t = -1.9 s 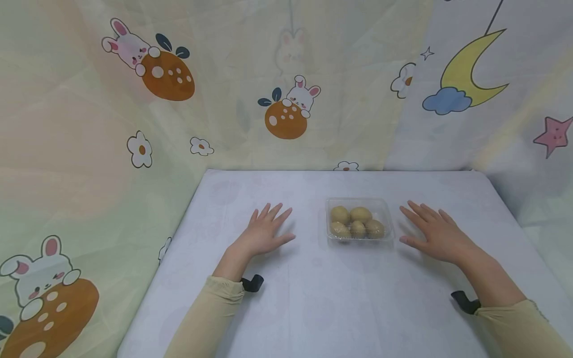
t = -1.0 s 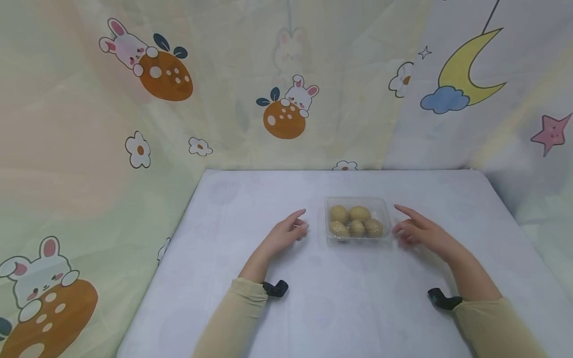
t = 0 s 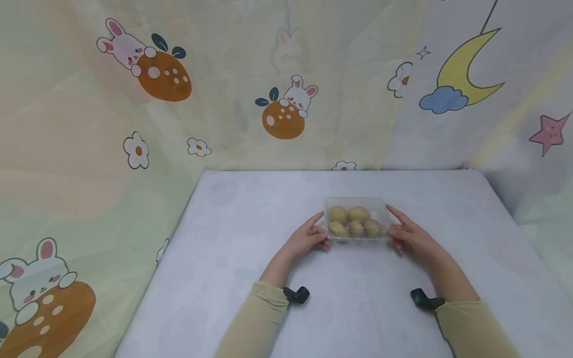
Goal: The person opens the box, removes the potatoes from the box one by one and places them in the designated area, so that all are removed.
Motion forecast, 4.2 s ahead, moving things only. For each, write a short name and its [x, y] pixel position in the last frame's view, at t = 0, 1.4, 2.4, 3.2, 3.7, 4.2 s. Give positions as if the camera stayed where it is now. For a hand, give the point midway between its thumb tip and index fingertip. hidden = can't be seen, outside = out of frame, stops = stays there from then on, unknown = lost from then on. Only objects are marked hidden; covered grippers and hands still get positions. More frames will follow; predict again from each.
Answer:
right hand: [392, 219] [392, 220] [392, 221] [392, 220] [391, 215] [392, 196]

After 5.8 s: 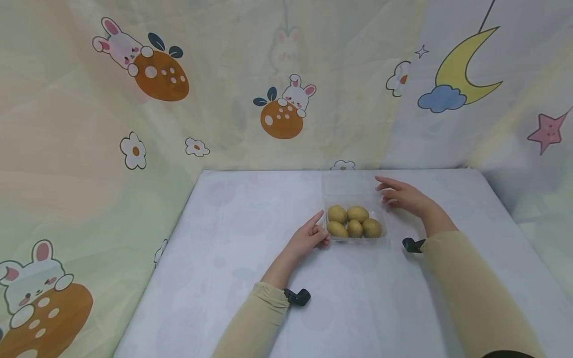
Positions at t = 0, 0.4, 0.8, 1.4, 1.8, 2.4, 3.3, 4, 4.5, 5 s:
left hand: [329, 222] [328, 222] [328, 222] [328, 222] [328, 222] [329, 222] [328, 219] [349, 218] [358, 226] [358, 227]
right hand: [382, 186] [381, 188] [380, 189] [384, 195] [390, 206] [388, 215] stops

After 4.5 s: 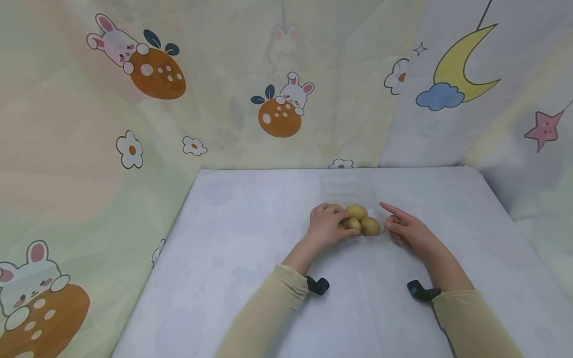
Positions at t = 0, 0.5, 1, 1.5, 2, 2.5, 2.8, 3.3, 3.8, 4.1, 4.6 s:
small oblong potato: [354, 226] [353, 226] [351, 219] [338, 209] [318, 205] [308, 205] [309, 208] [310, 209] stops
left hand: [357, 225] [357, 225] [354, 219] [339, 208] [317, 204] [309, 206] [310, 209] [310, 212] [311, 212] [312, 214] [313, 217]

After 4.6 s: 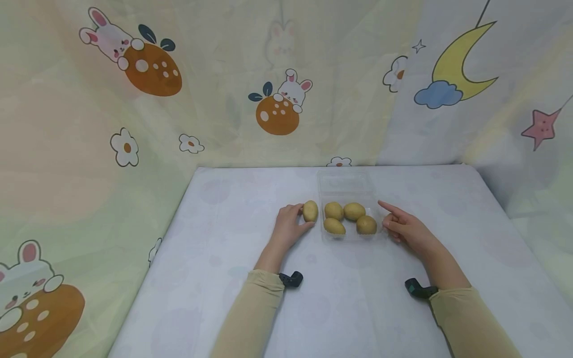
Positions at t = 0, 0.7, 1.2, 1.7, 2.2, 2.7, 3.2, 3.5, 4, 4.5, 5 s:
oval yellow potato: [334, 227] [334, 227] [334, 227] [334, 227] [334, 227] [338, 226] [341, 227] [341, 226] [339, 223] [326, 211] [300, 204]
left hand: [311, 215] [311, 216] [310, 216] [315, 213] [337, 226] [338, 226] [343, 225] [343, 225] [342, 222] [328, 211] [301, 204]

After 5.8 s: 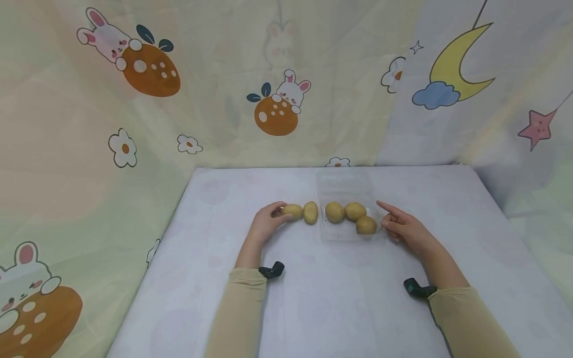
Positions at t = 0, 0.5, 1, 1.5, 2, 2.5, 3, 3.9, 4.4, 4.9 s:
left hand: [292, 211] [292, 211] [293, 213] [292, 212] [292, 211] [292, 211] [293, 208] [338, 210] stops

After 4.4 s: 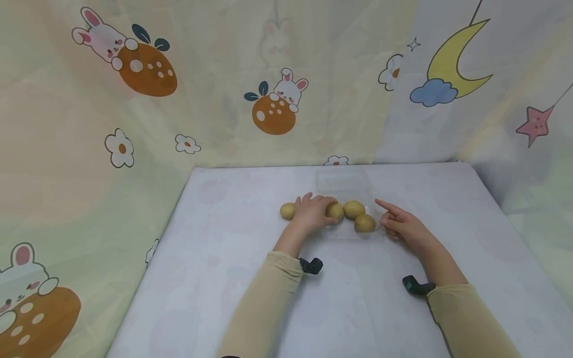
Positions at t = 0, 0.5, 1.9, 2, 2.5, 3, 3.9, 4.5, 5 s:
round yellow potato: [334, 212] [334, 212] [321, 201] [319, 201] [307, 209] [303, 224] [304, 229] stops
left hand: [339, 212] [338, 212] [326, 201] [324, 201] [311, 209] [307, 224] [307, 230] stops

